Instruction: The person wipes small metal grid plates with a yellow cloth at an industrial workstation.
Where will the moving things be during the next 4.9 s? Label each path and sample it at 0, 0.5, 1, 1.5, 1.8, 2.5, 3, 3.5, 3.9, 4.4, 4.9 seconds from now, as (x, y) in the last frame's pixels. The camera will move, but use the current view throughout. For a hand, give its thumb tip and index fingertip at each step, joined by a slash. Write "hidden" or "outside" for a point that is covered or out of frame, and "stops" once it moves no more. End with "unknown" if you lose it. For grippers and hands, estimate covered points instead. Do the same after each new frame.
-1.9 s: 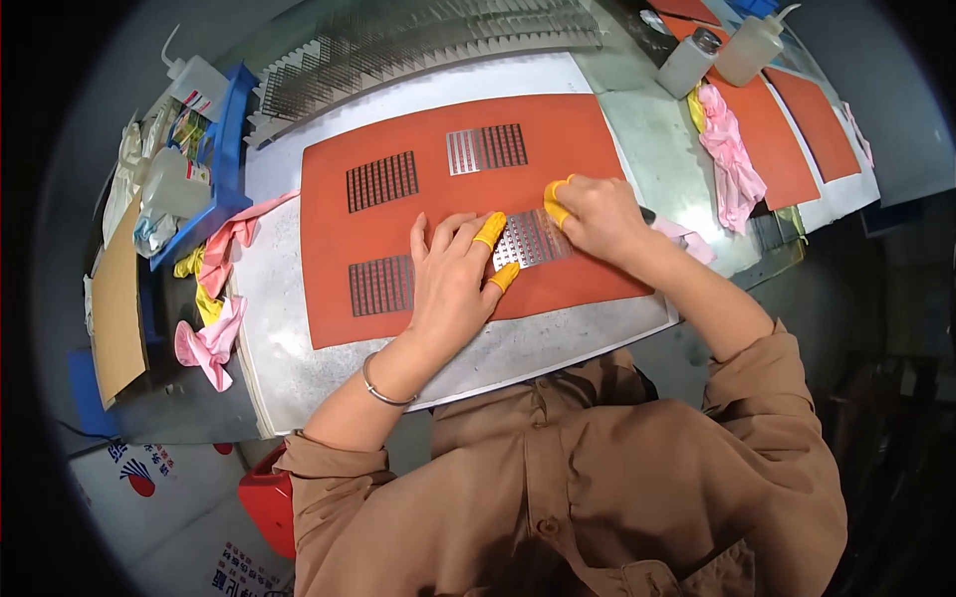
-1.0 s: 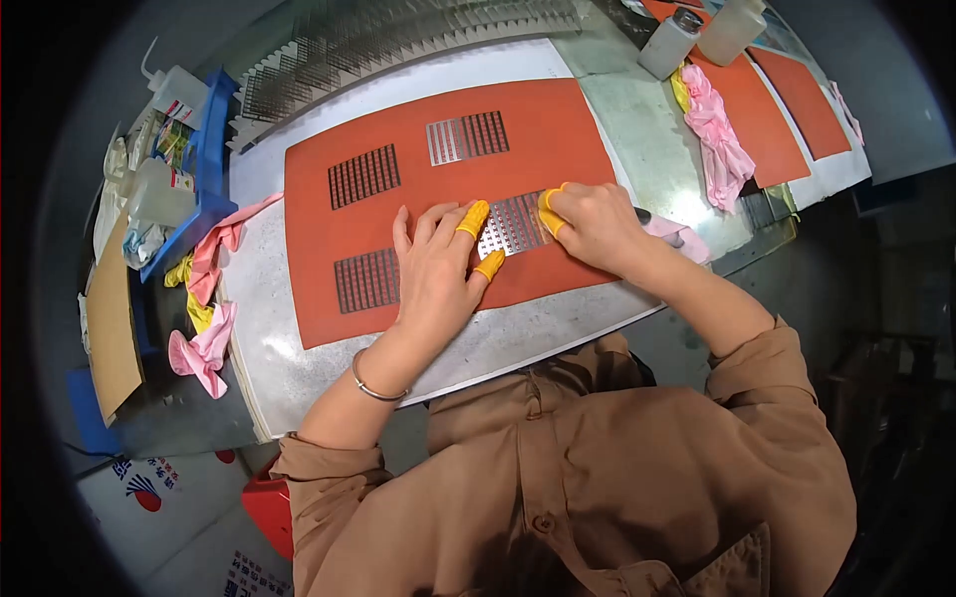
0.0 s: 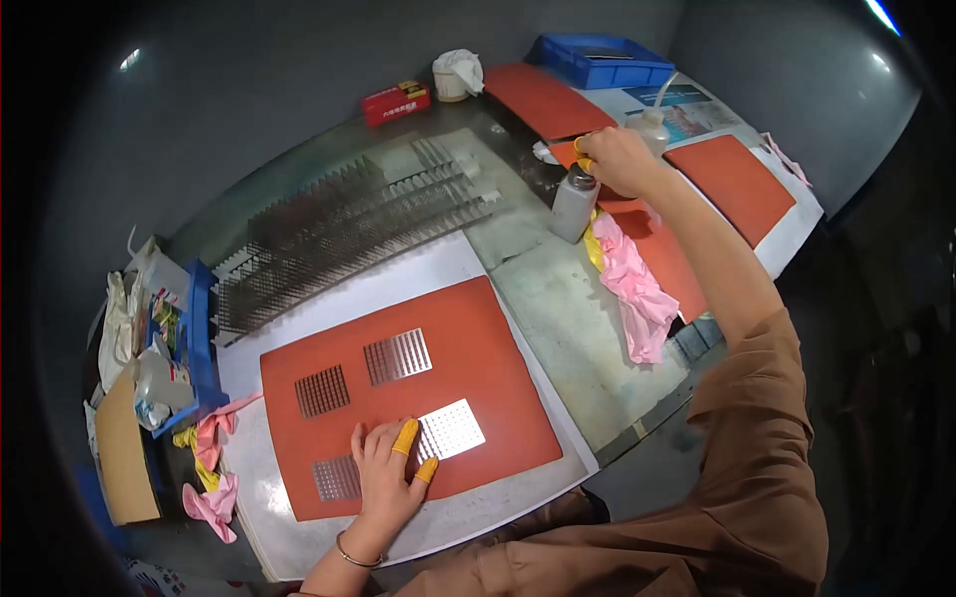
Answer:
pale pink wiping cloth: (645, 206) (618, 184) (603, 429) (595, 430) (596, 432) (604, 429) (600, 419) (593, 391) (590, 397) (591, 389) (591, 386)
left hand: (431, 463)/(414, 427) (431, 451)/(413, 412) (454, 438)/(430, 409) stops
right hand: (592, 161)/(591, 157) (597, 155)/(598, 142) (481, 415)/(486, 403) (488, 416)/(484, 408) (494, 421)/(489, 414) (486, 410)/(488, 401) (483, 414)/(487, 407) (472, 379)/(474, 372) (482, 400)/(480, 394) (475, 390)/(476, 382) (476, 386)/(476, 380)

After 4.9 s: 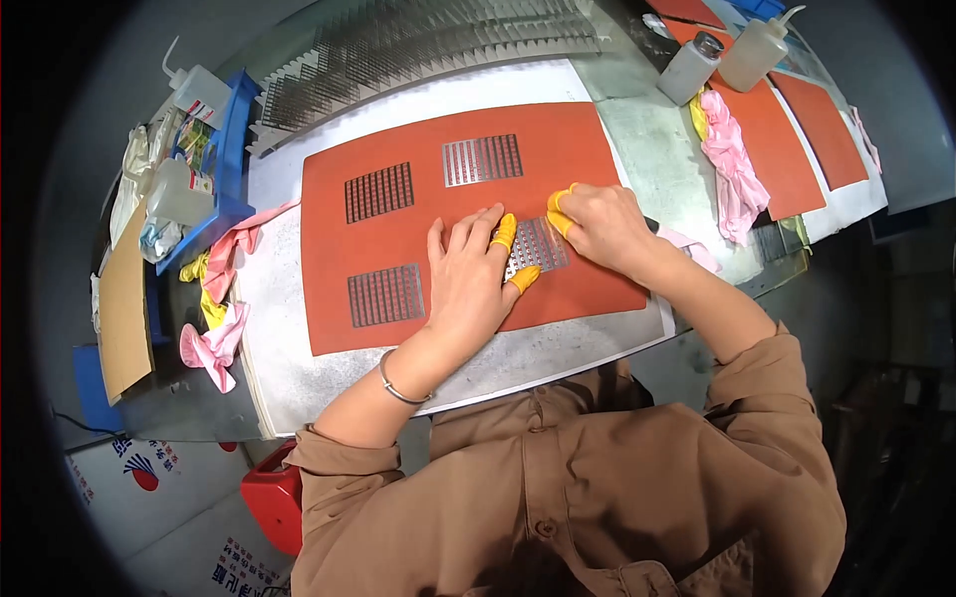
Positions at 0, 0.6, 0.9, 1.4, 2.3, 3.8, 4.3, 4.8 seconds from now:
pale pink wiping cloth: (684, 246) (684, 253) (685, 265) (685, 266) (689, 281) (770, 129) (761, 97) (690, 265)
left hand: (523, 272)/(507, 225) (521, 272)/(504, 226) (522, 267)/(507, 222) (523, 269)/(505, 226) (524, 270)/(503, 227) (509, 273)/(497, 227) (488, 260)/(500, 210) (431, 257)/(439, 212)
right hand: (560, 217)/(560, 211) (574, 250)/(574, 246) (567, 245)/(571, 240) (566, 236)/(569, 229) (582, 284)/(586, 278) (731, 54)/(724, 49) (730, 34)/(727, 23) (577, 259)/(578, 247)

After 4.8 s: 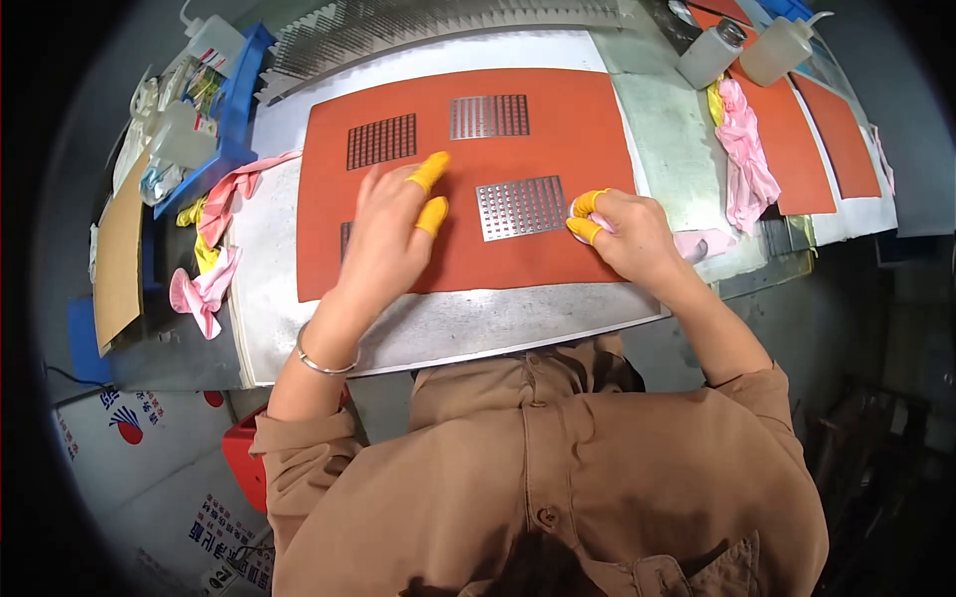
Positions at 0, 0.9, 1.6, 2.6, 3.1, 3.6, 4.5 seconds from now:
pale pink wiping cloth: (693, 243) (695, 256) (653, 197) (650, 198) (750, 122) (743, 55) (568, 162)
left hand: (427, 207)/(440, 162) (357, 284)/(343, 247) (519, 243)/(511, 173) (475, 157)/(481, 91) (419, 199)/(412, 144) (464, 208)/(444, 158) (479, 223)/(471, 173)
right hand: (578, 224)/(580, 213) (573, 220)/(575, 215) (631, 160)/(628, 158) (627, 156)/(624, 152) (731, 86)/(725, 83) (734, 30)/(730, 27) (490, 108)/(499, 100)

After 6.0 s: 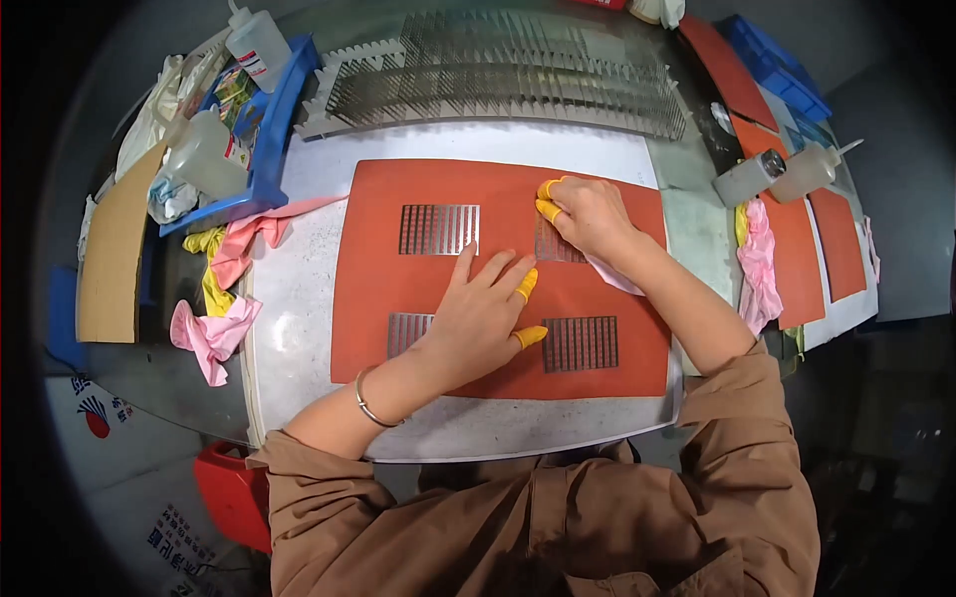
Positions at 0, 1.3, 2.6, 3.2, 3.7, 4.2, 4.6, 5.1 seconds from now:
pale pink wiping cloth: (609, 270) (653, 259) (665, 270) (625, 272) (627, 273) (625, 274) (620, 266) (627, 269)
right hand: (546, 206)/(548, 198) (550, 230)/(551, 224) (566, 234)/(569, 233) (555, 216)/(553, 209) (548, 214)/(551, 208) (549, 218)/(553, 212) (554, 208)/(557, 202) (557, 212)/(561, 210)

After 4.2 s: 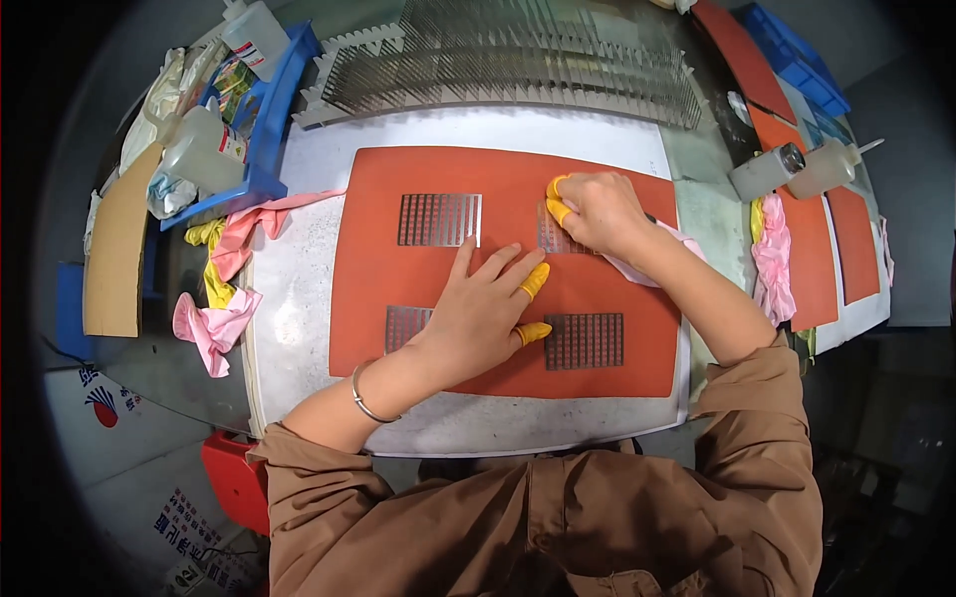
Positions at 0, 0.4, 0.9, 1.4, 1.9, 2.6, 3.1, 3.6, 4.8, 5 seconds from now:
pale pink wiping cloth: (635, 267) (630, 258) (637, 262) (675, 250) (681, 253) (682, 272) (684, 282) (685, 281) (693, 363) (709, 364)
left hand: (539, 330)/(533, 275) (534, 328)/(532, 276) (528, 325)/(533, 270) (529, 324)/(530, 273) (533, 325)/(537, 271) (539, 326)/(539, 275) (539, 322)/(537, 270) (540, 322)/(538, 269) (693, 346)/(674, 310) (716, 317)/(691, 308)
right hand: (557, 206)/(561, 199) (562, 195)/(565, 189) (565, 199)/(570, 197) (570, 215)/(568, 210) (562, 211)/(572, 209) (566, 245)/(575, 244) (570, 248)/(575, 243) (570, 245)/(575, 244) (706, 316)/(704, 299) (725, 294)/(714, 281)

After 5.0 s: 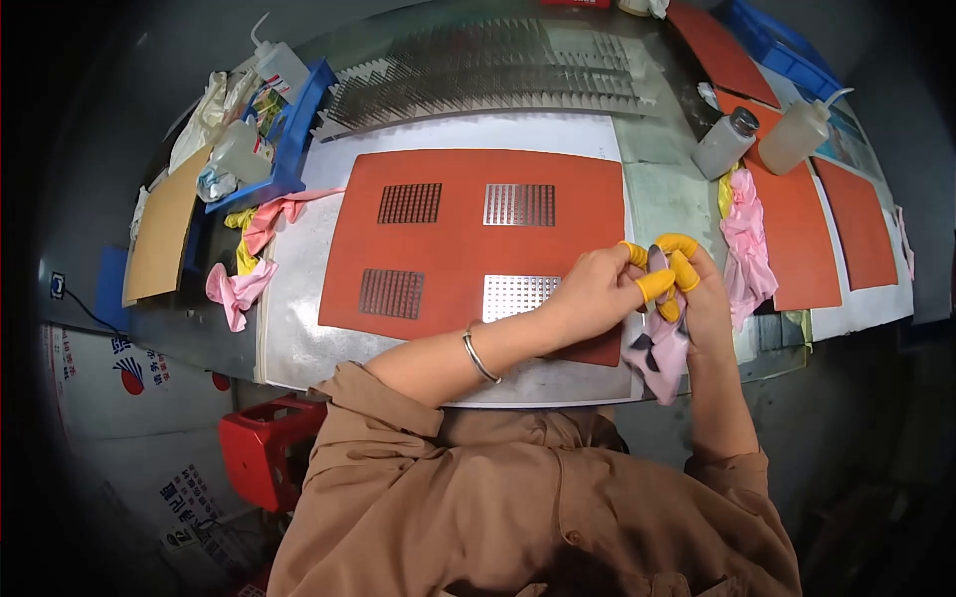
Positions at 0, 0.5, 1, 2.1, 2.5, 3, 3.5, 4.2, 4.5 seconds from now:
pale pink wiping cloth: (662, 331) (803, 221) (791, 175) (633, 240) (637, 248) (643, 245) (639, 259) (645, 268) (645, 271)
left hand: (661, 279)/(642, 277) (507, 237)/(513, 174) (503, 236)/(515, 178) (514, 307)/(509, 258) (515, 309)/(509, 258) (516, 310)/(512, 254) (512, 307)/(509, 253) (519, 303)/(513, 252) unknown
right hand: (670, 256)/(658, 245) (783, 136)/(781, 131) (756, 121)/(759, 119) (532, 192)/(540, 183) (529, 211)/(533, 202) (537, 193)/(533, 186) (531, 224)/(536, 222) (535, 226)/(538, 222) (535, 232)/(539, 229)

